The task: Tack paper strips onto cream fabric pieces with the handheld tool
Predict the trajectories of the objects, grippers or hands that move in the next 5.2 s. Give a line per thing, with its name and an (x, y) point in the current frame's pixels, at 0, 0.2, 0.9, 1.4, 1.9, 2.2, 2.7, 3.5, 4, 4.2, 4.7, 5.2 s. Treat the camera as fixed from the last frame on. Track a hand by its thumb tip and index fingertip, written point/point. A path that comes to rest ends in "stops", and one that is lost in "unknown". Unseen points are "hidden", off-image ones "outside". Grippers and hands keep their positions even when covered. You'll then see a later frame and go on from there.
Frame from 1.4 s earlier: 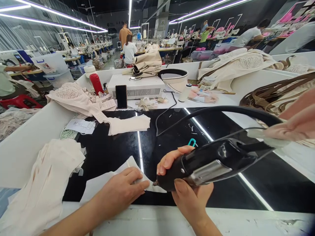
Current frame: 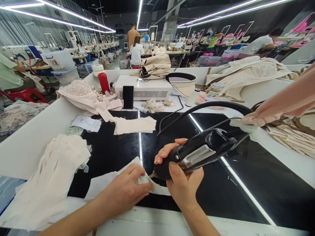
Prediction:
black handheld tacking tool: (197, 153) (195, 153) (196, 151) (192, 151) (187, 150) (195, 139) (229, 124) stops
cream fabric piece: (129, 180) (129, 180) (130, 178) (129, 178) (129, 177) (132, 181) (129, 179) (131, 184) (131, 185) (131, 185) (130, 185) (132, 187)
left hand: (145, 189)/(153, 186) (146, 189)/(153, 187) (145, 189)/(153, 185) (145, 189)/(154, 184) (139, 184)/(149, 178) (132, 163)/(139, 163) (132, 162)/(131, 159) (133, 169)/(133, 163) (135, 172)/(133, 165) (136, 173)/(134, 167) (136, 166)/(134, 169) (136, 168)/(131, 172)
right hand: (171, 159)/(177, 143) (168, 156)/(176, 143) (168, 155)/(176, 141) (168, 156)/(176, 141) (165, 152)/(173, 139) (176, 150)/(191, 136) unknown

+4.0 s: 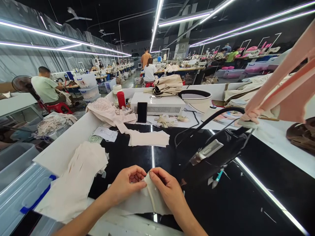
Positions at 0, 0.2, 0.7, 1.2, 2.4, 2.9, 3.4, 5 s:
cream fabric piece: (144, 199) (144, 199) (144, 199) (146, 202) (148, 183) (134, 173) (148, 139) (147, 139)
left hand: (148, 185)/(146, 178) (149, 185)/(147, 180) (149, 178)/(147, 182) (149, 181)/(144, 185) (143, 184)/(145, 182) (135, 154)/(139, 164) (136, 129)/(131, 139) unknown

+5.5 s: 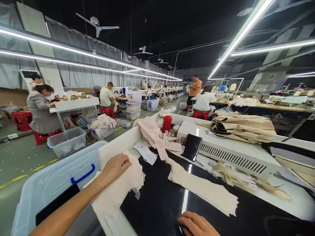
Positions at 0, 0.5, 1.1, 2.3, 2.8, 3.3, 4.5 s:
cream fabric piece: (118, 185) (123, 190) outside outside outside stops
left hand: (129, 163)/(128, 166) (145, 175)/(140, 178) (178, 216)/(168, 217) outside outside outside outside

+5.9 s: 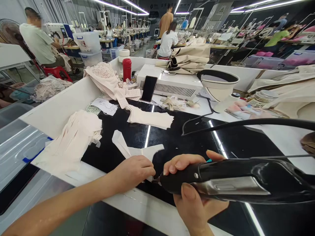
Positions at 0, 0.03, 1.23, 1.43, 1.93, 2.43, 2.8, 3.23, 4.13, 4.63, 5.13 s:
black handheld tacking tool: (235, 180) (235, 180) (234, 181) (233, 180) (235, 181) (246, 182) (234, 176) (231, 177) (234, 187) (274, 174) (264, 157)
cream fabric piece: (139, 155) (139, 155) (138, 155) (137, 155) (138, 156) (137, 155) (137, 155) (137, 155) (140, 158) (137, 171) (137, 167)
left hand: (148, 171)/(153, 176) (148, 172)/(153, 176) (147, 178)/(152, 177) (147, 179)/(152, 177) (146, 177)/(152, 176) (145, 176)/(152, 176) (145, 176)/(152, 176) (145, 177)/(152, 176) (137, 174)/(148, 174) (134, 182)/(144, 187) (160, 172)/(167, 172)
right hand: (182, 176)/(208, 153) (182, 175)/(208, 153) (182, 175)/(208, 153) (181, 175)/(207, 153) (180, 176)/(208, 153) (189, 174)/(215, 152) (183, 171)/(209, 150) (181, 169)/(205, 151) (178, 179)/(201, 156) (208, 165)/(237, 147) (202, 150)/(234, 140)

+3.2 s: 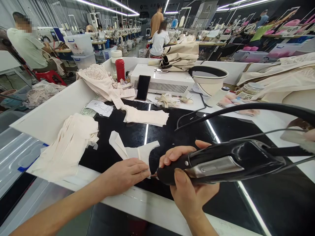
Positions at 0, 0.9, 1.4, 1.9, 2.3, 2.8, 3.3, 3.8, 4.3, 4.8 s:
black handheld tacking tool: (217, 164) (217, 172) (249, 158) (237, 145) (232, 144) (235, 145) (228, 142) (226, 143) (229, 149) (234, 151)
cream fabric piece: (135, 154) (138, 157) (136, 169) (136, 165) stops
left hand: (144, 175)/(150, 173) (136, 173)/(147, 171) (133, 180)/(144, 184) (158, 168)/(165, 168) (154, 168)/(162, 165) (152, 168)/(162, 164) (153, 169)/(162, 164) (153, 168)/(161, 164) (155, 167)/(162, 163) (147, 167)/(155, 168)
right hand: (175, 162)/(196, 143) (172, 172)/(193, 149) (199, 157)/(224, 137) (194, 143)/(223, 131) (190, 144)/(218, 137) (192, 142)/(225, 131) (189, 142)/(217, 133) (190, 142)/(216, 135) (190, 147)/(216, 139) (188, 149)/(219, 138)

